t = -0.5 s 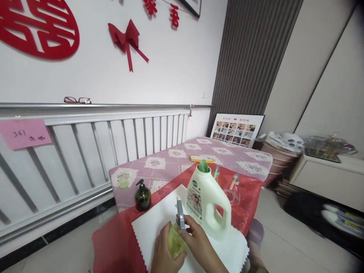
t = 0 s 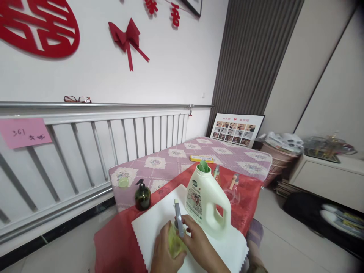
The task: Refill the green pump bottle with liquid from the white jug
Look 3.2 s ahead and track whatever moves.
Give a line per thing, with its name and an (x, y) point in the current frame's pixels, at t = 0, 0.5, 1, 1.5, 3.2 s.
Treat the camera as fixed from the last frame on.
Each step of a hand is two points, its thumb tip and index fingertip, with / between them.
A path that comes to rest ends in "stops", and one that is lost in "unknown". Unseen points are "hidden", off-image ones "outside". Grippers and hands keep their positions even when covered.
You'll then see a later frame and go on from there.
left hand: (177, 253)/(168, 223) (176, 247)/(167, 222) (172, 234)/(167, 219) (182, 226)/(176, 225) (181, 232)/(179, 221)
right hand: (180, 232)/(174, 227) (180, 233)/(178, 228) (180, 237)/(181, 229) (175, 233)/(181, 230) (175, 236)/(176, 221)

